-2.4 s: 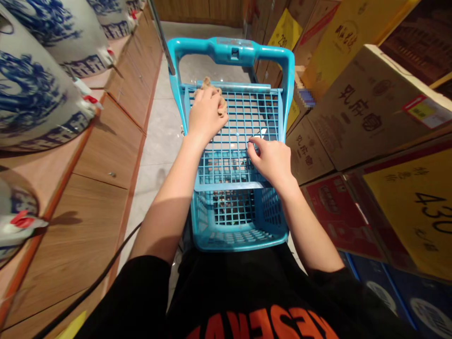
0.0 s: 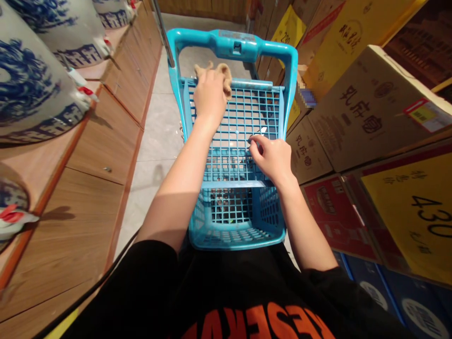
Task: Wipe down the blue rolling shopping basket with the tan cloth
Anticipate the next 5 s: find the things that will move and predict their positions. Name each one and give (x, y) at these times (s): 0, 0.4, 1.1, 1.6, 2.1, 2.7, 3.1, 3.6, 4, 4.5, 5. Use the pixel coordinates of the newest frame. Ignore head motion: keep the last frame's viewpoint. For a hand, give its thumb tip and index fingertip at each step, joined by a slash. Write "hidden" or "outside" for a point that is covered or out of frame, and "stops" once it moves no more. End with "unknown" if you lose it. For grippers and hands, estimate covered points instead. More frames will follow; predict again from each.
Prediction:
tan cloth: (215, 77) (221, 88) (218, 91) (231, 97) (226, 96) (245, 103) (226, 96) (222, 93) (237, 101) (238, 101) (241, 103)
left hand: (233, 91)/(231, 74) (229, 102)/(234, 88) (225, 110)/(235, 98) (232, 114)/(245, 107) (230, 112)/(245, 100) (241, 119)/(254, 114) (229, 109)/(243, 99) (224, 103)/(236, 97) (229, 111)/(243, 106) (232, 110)/(243, 107) (233, 112)/(245, 109)

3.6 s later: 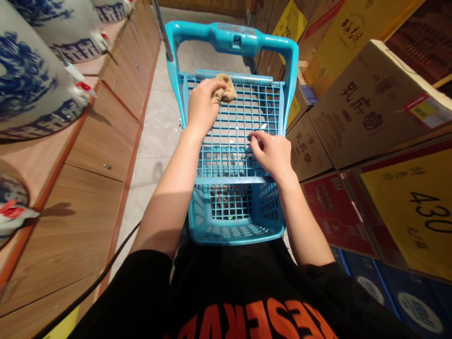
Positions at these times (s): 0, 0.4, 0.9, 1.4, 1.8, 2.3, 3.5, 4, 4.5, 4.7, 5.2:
tan cloth: (222, 89) (238, 97) (238, 97) (241, 99) (252, 109) (255, 116) (242, 101) (240, 109) stops
left hand: (225, 99)/(237, 93) (229, 107)/(243, 102) (232, 107)/(243, 104) (234, 108)/(245, 106) (239, 114)/(251, 113) (245, 119)/(255, 117) (237, 111)/(247, 107) (240, 98)/(246, 80) (233, 98)/(235, 95) (233, 99)/(234, 98) (231, 99)/(229, 101)

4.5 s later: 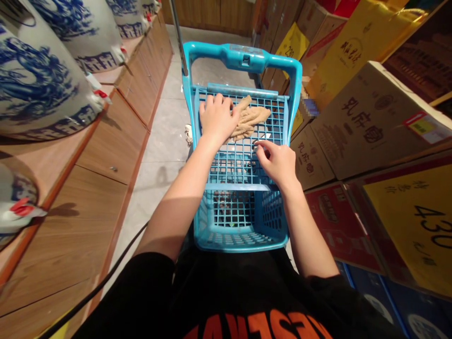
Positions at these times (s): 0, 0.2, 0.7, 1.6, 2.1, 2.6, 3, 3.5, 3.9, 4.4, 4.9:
tan cloth: (247, 119) (247, 119) (247, 119) (269, 96) (268, 96) (274, 98) (272, 102) (266, 108) (266, 109) (259, 102) (255, 98)
left hand: (240, 109)/(242, 106) (240, 110)/(241, 109) (239, 110)/(236, 111) (230, 110)/(234, 113) (230, 112)/(234, 112) stops
right hand: (259, 147)/(255, 145) (260, 147)/(255, 146) (260, 150)/(258, 147) (277, 90)/(271, 82) (265, 100)/(258, 95) (268, 103)/(260, 105) (268, 103)/(262, 107) (265, 107)/(259, 111) (267, 105)/(262, 110) (254, 103)/(251, 105) (250, 103)/(246, 105)

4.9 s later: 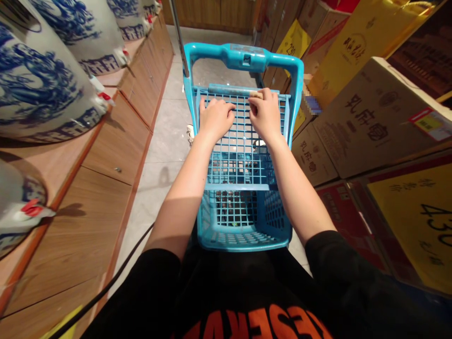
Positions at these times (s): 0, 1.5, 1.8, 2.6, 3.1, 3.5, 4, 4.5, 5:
tan cloth: (257, 97) (253, 99) (272, 96) (267, 95) (264, 95) (250, 102) (256, 99) (263, 103) (258, 103)
blue rolling shopping basket: (242, 159) (242, 156) (243, 157) (242, 150) (243, 151) (242, 153) (242, 158) (242, 167) (241, 173)
right hand: (252, 102)/(248, 105) (245, 107)/(241, 104) (259, 99)/(257, 98) (261, 103)/(252, 104) (258, 102)/(248, 104) (246, 105)/(240, 108) (251, 105)/(246, 105) (260, 107)/(251, 106) (254, 108)/(245, 104)

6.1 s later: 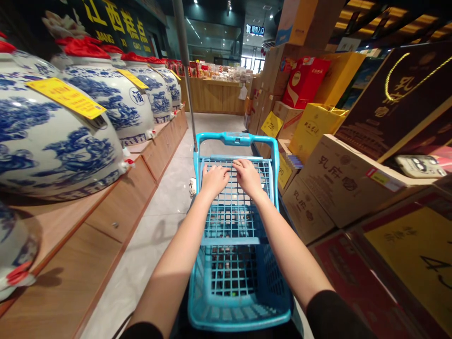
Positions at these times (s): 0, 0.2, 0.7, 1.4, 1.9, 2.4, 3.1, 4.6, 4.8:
tan cloth: (239, 167) (261, 162) (257, 165) (243, 164) (245, 164) (247, 162) (251, 161) (251, 160) (248, 162)
blue rolling shopping basket: (237, 225) (239, 221) (239, 218) (238, 215) (237, 215) (237, 212) (238, 212) (234, 216) (235, 217)
right hand: (243, 172)/(232, 166) (257, 166)/(250, 160) (257, 166)/(250, 160) (242, 169)/(237, 168) (243, 164)/(240, 163) (241, 168)/(241, 164) (249, 167)/(243, 159) (248, 167)/(242, 160) (246, 170)/(238, 163)

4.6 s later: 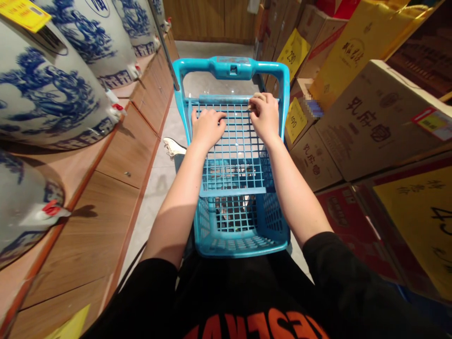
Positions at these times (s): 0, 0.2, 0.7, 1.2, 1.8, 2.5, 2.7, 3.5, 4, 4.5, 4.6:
tan cloth: (258, 101) (254, 103) (253, 107) (253, 113) (263, 116) (248, 106) (227, 98) (243, 98) (246, 102) (231, 107) (241, 101)
left hand: (223, 120)/(229, 120) (227, 120)/(227, 119) (229, 115)/(223, 124) (228, 112)/(221, 118) (224, 118)/(218, 124) (219, 119)/(221, 121) (218, 119)/(221, 122) (219, 119)/(223, 121) (215, 122)/(222, 119) stops
right hand: (255, 112)/(247, 102) (251, 115)/(242, 106) (252, 114)/(241, 113) (256, 122)/(240, 117) (263, 135)/(249, 130) (245, 116)/(232, 114) (228, 104)/(218, 108) (240, 107)/(229, 107) (243, 113)/(231, 109) (239, 116)/(223, 114) (243, 113)/(228, 110)

